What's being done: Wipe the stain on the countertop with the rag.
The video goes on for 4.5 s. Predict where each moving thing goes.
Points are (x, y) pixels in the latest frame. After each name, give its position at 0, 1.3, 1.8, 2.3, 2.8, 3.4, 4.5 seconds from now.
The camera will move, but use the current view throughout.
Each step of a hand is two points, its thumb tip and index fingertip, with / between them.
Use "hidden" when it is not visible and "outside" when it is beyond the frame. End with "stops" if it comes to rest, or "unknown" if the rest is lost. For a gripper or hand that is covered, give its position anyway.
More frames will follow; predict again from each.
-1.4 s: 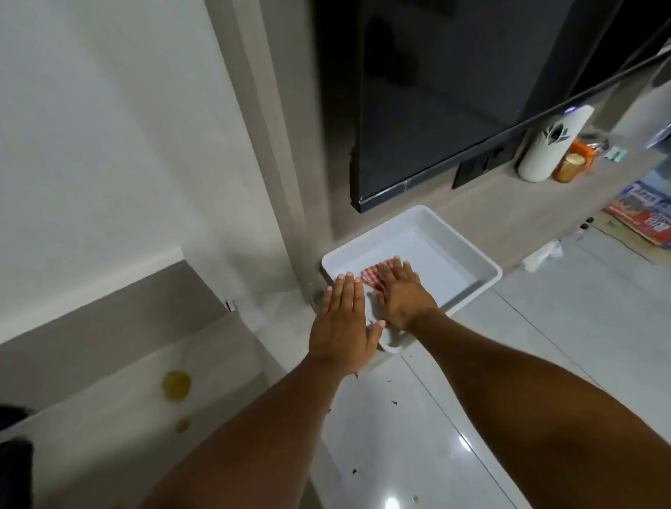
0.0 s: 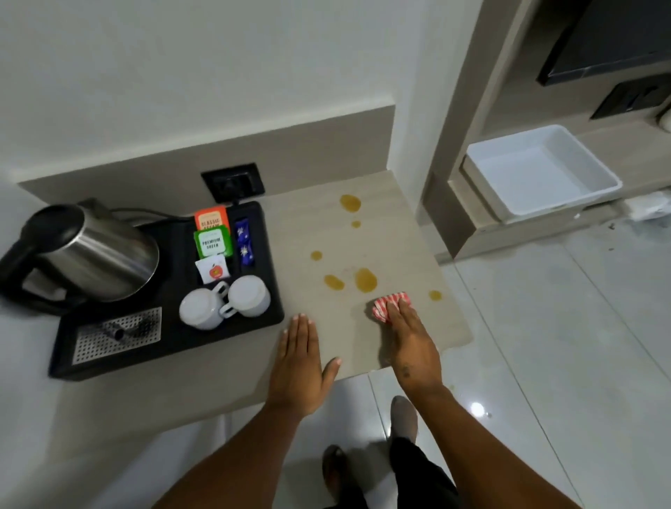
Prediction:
red and white checked rag: (390, 307) (403, 249) (383, 208) (355, 196) (330, 205) (319, 232) (354, 248)
left hand: (339, 357)/(307, 319) (344, 348)/(307, 307) stops
right hand: (397, 335)/(391, 300) (392, 249)/(387, 242) (376, 218)/(366, 211) (353, 202)/(342, 200) (338, 215)/(324, 213) (327, 242)/(310, 238) (360, 258)/(344, 255)

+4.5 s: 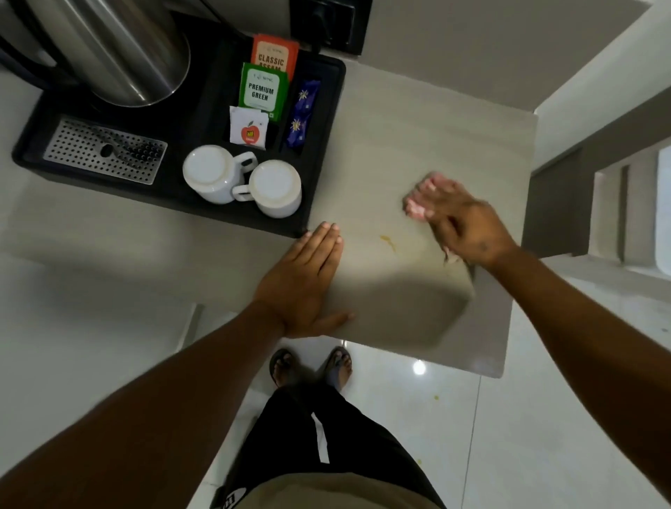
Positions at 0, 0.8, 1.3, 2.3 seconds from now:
red and white checked rag: (432, 199) (402, 258) (406, 274) (476, 231)
left hand: (351, 307)/(335, 236) (349, 310)/(336, 238) (352, 310)/(336, 238) (370, 298)/(349, 230)
right hand: (432, 215)/(413, 200) (400, 278)/(389, 249) (394, 287)/(397, 260) (459, 235)/(459, 211)

